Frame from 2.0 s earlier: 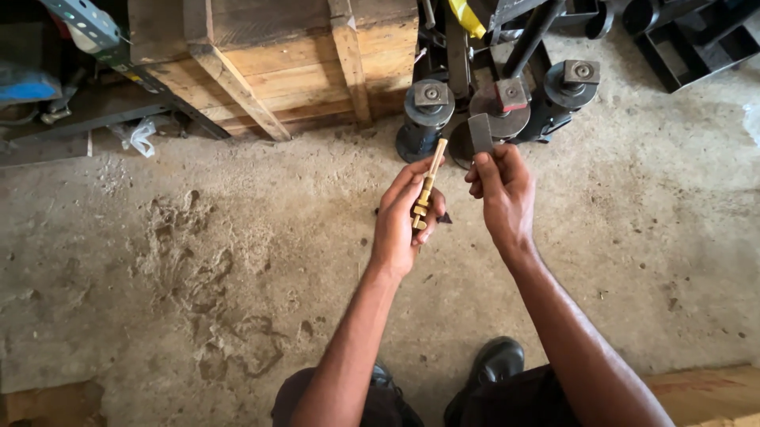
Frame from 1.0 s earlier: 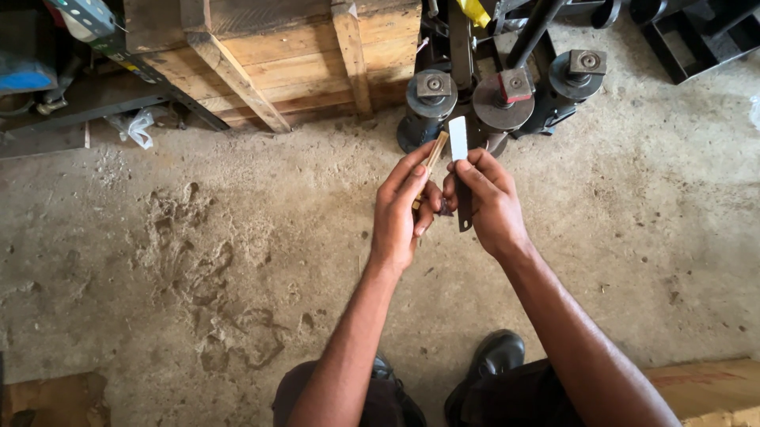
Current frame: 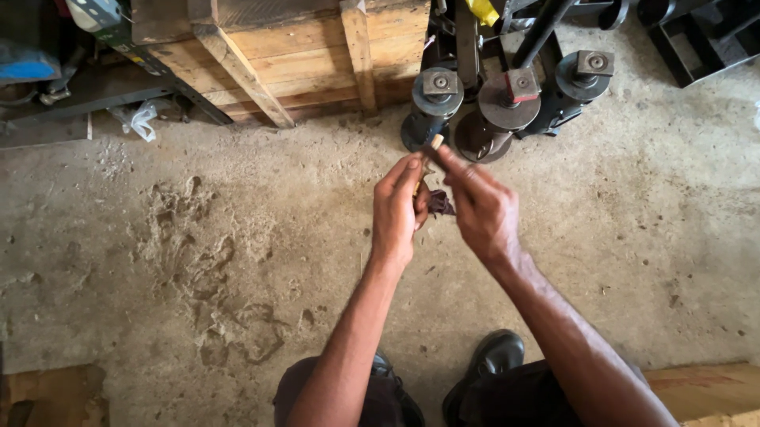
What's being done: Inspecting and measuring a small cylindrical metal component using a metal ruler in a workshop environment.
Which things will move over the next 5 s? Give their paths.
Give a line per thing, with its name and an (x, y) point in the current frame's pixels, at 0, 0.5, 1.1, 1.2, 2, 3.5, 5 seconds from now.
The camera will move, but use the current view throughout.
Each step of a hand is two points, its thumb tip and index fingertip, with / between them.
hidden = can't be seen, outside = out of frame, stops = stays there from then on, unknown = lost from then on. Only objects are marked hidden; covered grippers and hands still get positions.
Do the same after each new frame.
left hand: (415, 163)/(432, 153) (398, 163)/(429, 157) (394, 165)/(427, 167) (393, 163)/(427, 162) (395, 164)/(433, 162) (411, 163)/(425, 165) (427, 175)/(438, 163)
right hand: (454, 175)/(447, 146) (455, 176)/(448, 141) (443, 190)/(432, 159) (446, 188)/(435, 157) (457, 179)/(446, 146) (467, 170)/(469, 137) (457, 180)/(455, 178)

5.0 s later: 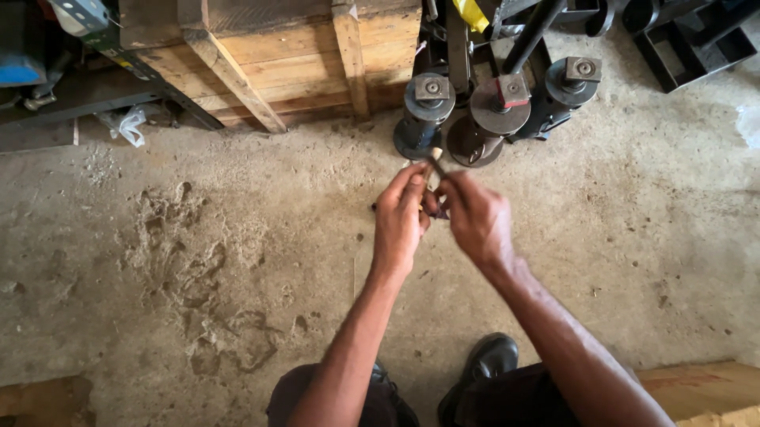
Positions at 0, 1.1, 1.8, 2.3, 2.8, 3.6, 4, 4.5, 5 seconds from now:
short steel ruler: (456, 191) (455, 193) (456, 193) (455, 191) (470, 183) (462, 189) (456, 194) stops
left hand: (419, 180)/(430, 167) (419, 182)/(431, 169) (418, 180)/(435, 176) (391, 165)/(434, 178) (403, 165)/(443, 175) (419, 174)/(432, 152) (415, 179)/(434, 158) (415, 179)/(430, 158) (414, 180)/(432, 165)
right hand: (448, 184)/(446, 182) (446, 182)/(448, 185) (445, 182)/(446, 183) (449, 183)/(450, 190) (456, 172)/(462, 177) (450, 180)/(454, 175) (448, 188)/(451, 183) stops

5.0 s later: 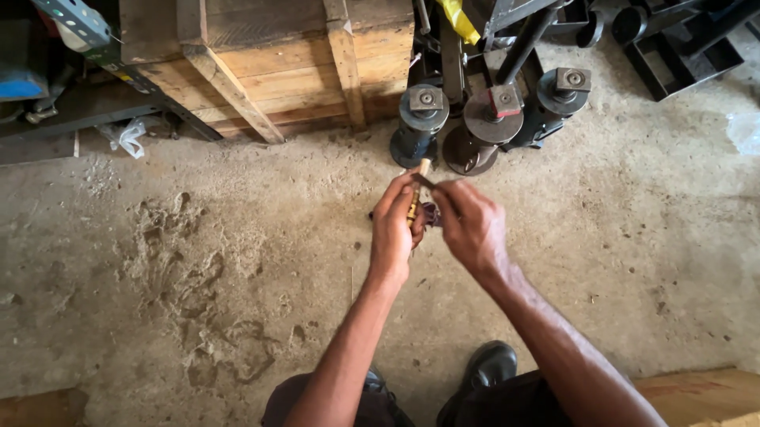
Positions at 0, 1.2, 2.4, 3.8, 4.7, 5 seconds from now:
short steel ruler: (448, 200) (462, 193) (459, 194) (457, 195) (452, 203) (444, 203)
left hand: (407, 189)/(423, 174) (407, 186)/(417, 171) (405, 187)/(418, 172) (416, 195)/(432, 183) (414, 197)/(430, 190) (408, 195)/(424, 189)
right hand: (439, 194)/(441, 191) (457, 174)/(456, 171) (447, 187)/(450, 181) (443, 188)/(445, 182) (437, 195)/(440, 191) (430, 198)/(433, 191)

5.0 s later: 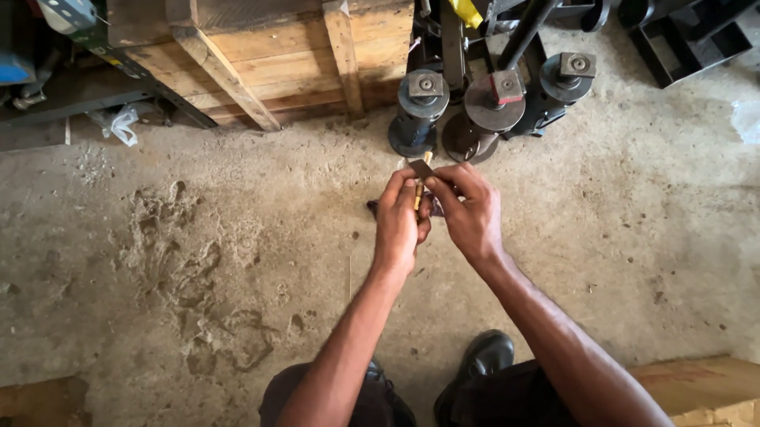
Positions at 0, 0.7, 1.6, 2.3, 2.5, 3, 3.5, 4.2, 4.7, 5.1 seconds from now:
small cylindrical brass component: (419, 191) (423, 191) (432, 193) (433, 187) (432, 187) (427, 186) (428, 189) (440, 199) (427, 184) (430, 185)
short steel ruler: (448, 187) (450, 187) (476, 167) (459, 184) (470, 171) (456, 184) (462, 179) (480, 166) (465, 182) (461, 187)
left hand: (410, 178)/(427, 173) (414, 179)/(430, 176) (425, 185)/(441, 164) (432, 185)/(441, 164) (428, 184)/(444, 168) (420, 179)/(437, 168) (421, 183)/(438, 169) (437, 197)/(452, 184) (420, 181)/(428, 177) (422, 184)/(433, 174)
right hand: (433, 182)/(436, 175) (437, 179)/(441, 175) (460, 157)/(465, 154) (447, 174)/(449, 169) (456, 164)/(459, 159) (444, 177)/(447, 173) (450, 171)/(452, 163) (471, 154)/(475, 153) (463, 168)/(466, 165) (447, 175)/(450, 172)

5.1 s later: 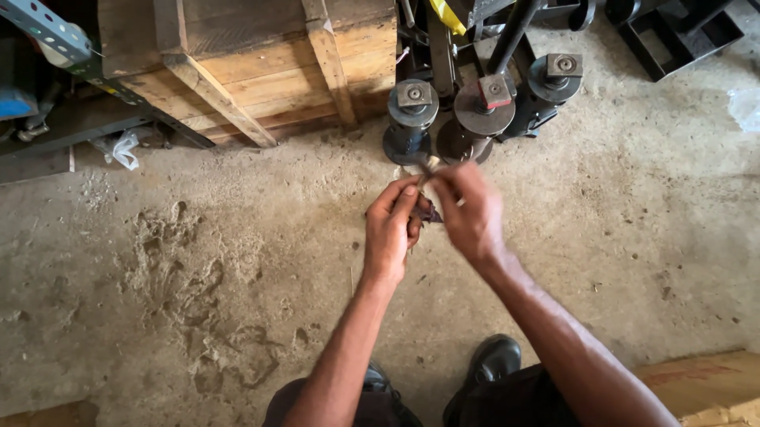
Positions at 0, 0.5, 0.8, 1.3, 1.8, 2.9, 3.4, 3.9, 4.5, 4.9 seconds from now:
small cylindrical brass component: (420, 192) (421, 194) (411, 192) (411, 189) (410, 197) (402, 172) (399, 177) (398, 180) (427, 170) (433, 170)
short steel ruler: (451, 192) (476, 175) (460, 186) (458, 188) (478, 184) (456, 200) (451, 202) (448, 205) (489, 185) (482, 191)
left hand: (413, 191)/(423, 181) (409, 189)/(425, 181) (401, 182)/(421, 178) (411, 182)/(425, 189) (409, 186)/(424, 192) (392, 174)/(402, 163) (387, 174)/(397, 169) (365, 172)/(391, 169) (383, 172)/(393, 170) (396, 175)/(406, 171)
right hand: (436, 181)/(440, 178) (479, 154)/(477, 159) (466, 163)/(462, 165) (461, 168)/(457, 167) (473, 159)/(472, 164) (421, 193)/(425, 185) (420, 197)/(427, 185) (419, 199)/(426, 184) (466, 167)/(463, 154) (469, 166)/(459, 154)

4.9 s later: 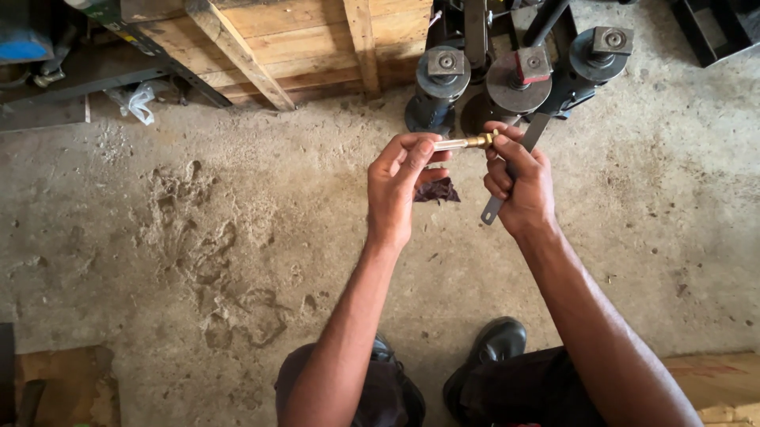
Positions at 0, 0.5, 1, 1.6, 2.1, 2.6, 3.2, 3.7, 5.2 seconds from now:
small cylindrical brass component: (464, 142) (461, 146) (452, 151) (448, 150) (443, 151) (436, 153) (436, 153) (439, 153) (470, 146)
short steel ruler: (514, 168) (503, 173) (488, 184) (483, 189) (474, 198) (476, 197) (470, 171) (470, 172) (507, 176)
left hand: (426, 145)/(437, 141) (419, 144)/(433, 141) (436, 151)/(438, 136) (437, 148)/(442, 140) (438, 151)/(444, 143) (435, 147)/(435, 144) (436, 149)/(438, 144) (440, 153)/(442, 147) (456, 161)/(455, 145)
right hand: (503, 140)/(493, 127) (495, 144)/(482, 134) (476, 151)/(468, 164) (465, 154)/(453, 176) (457, 162)/(453, 188) (472, 148)/(448, 155) (458, 163)/(465, 127) (456, 164)/(464, 133) (496, 142)/(490, 149)

